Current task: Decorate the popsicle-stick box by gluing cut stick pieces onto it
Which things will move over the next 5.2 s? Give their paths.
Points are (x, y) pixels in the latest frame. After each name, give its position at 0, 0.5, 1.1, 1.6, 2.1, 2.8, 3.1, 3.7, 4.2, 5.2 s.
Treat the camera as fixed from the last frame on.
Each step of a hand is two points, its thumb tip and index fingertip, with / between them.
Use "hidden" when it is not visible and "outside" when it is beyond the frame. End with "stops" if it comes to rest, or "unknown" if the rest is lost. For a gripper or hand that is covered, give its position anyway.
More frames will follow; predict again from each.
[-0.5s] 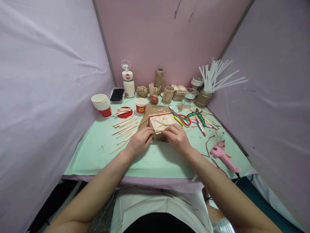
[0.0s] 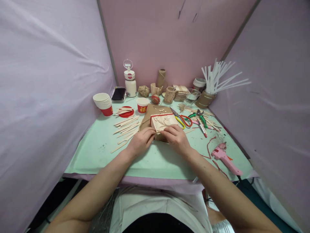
popsicle-stick box with red trim: (165, 124) (165, 124) (166, 125) (168, 124) (174, 123) (174, 123) (176, 124) (165, 120) (162, 119) (167, 119)
piece of jute twine: (158, 132) (158, 132) hidden hidden hidden hidden hidden hidden hidden (171, 117)
left hand: (154, 135)/(157, 134) (154, 135)/(157, 134) (158, 128)/(155, 134) (160, 130)/(154, 136) (161, 127)/(156, 125) (169, 132)/(160, 119) (168, 134)/(163, 121) (159, 124)/(149, 116) (163, 127)/(154, 113) (160, 114)/(164, 113)
right hand: (164, 133)/(158, 133) (161, 133)/(155, 134) (177, 124)/(174, 121) (176, 128)/(176, 119) (177, 131)/(186, 117) (176, 133)/(188, 118) (180, 133)/(190, 118) (171, 128)/(173, 116) (169, 128)/(164, 124) (180, 122)/(176, 118)

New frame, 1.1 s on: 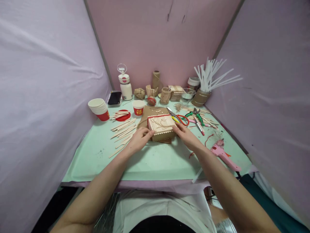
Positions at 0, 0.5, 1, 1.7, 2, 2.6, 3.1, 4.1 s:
popsicle-stick box with red trim: (162, 127) (164, 125) (169, 124) (169, 124) (171, 124) (161, 122) (157, 120) (162, 120)
left hand: (154, 130)/(152, 136) (156, 132)/(151, 138) (156, 129)/(152, 127) (165, 134)/(155, 120) (163, 136)/(159, 122) (154, 126)/(145, 119) (158, 129)/(149, 115) (155, 116)/(158, 115)
right hand: (173, 125)/(170, 122) (172, 129)/(172, 120) (173, 132)/(181, 117) (172, 134)/(183, 118) (175, 134)/(185, 117) (166, 130)/(168, 117) (165, 129)/(160, 125) (175, 123)/(171, 119)

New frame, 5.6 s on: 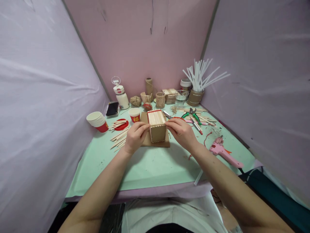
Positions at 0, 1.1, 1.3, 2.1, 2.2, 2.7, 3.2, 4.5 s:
right hand: (168, 126)/(164, 125) (166, 121)/(164, 124) (166, 120)/(164, 124) (166, 119)/(163, 122) (166, 119)/(163, 123) (166, 119)/(163, 123) (168, 123)/(163, 123) (221, 149)/(226, 144)

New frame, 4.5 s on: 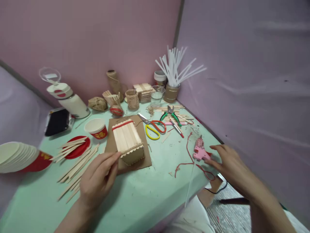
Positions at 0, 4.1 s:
left hand: (114, 161)/(120, 155) (120, 147)/(122, 146)

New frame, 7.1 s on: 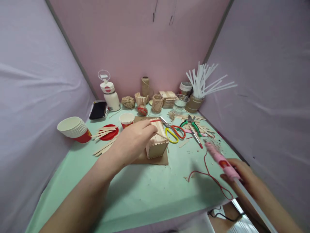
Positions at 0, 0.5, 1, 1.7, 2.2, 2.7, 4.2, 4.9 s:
pink hot glue gun: (224, 164) (235, 152) stops
piece of jute twine: (161, 136) (158, 141) (159, 141) (157, 142) (157, 142) (158, 142) (150, 145) hidden
left hand: (151, 133)/(153, 136) (143, 142)/(150, 139) (143, 144)/(151, 139) (142, 146)/(150, 142) (142, 149)/(150, 144) (142, 148)/(149, 144) (140, 149)/(149, 144) (154, 142)/(151, 135)
right hand: (223, 171)/(217, 161) (232, 165)/(234, 163) (175, 141)/(171, 139) (172, 140)/(165, 141) (173, 140)/(165, 142) (174, 137)/(167, 137) (162, 151)/(153, 143) (160, 154)/(158, 129)

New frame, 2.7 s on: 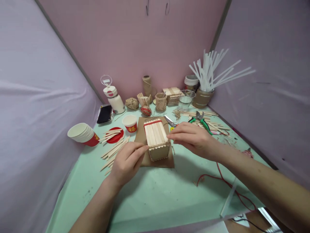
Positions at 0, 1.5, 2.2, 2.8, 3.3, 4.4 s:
popsicle-stick box with red trim: (156, 139) (156, 139) (158, 140) (165, 152) (167, 152) (163, 156)
piece of jute twine: (158, 145) (151, 148) hidden hidden hidden hidden
left hand: (142, 151)/(149, 147) (141, 153)/(149, 148) (154, 146)/(153, 137) (163, 166)/(156, 143) (160, 168)/(157, 145) (150, 167)/(149, 144)
right hand: (176, 139)/(167, 140) (163, 155)/(153, 146) (163, 157)/(159, 130) (171, 170)/(174, 139) (172, 169)/(175, 142) (159, 183)/(175, 142)

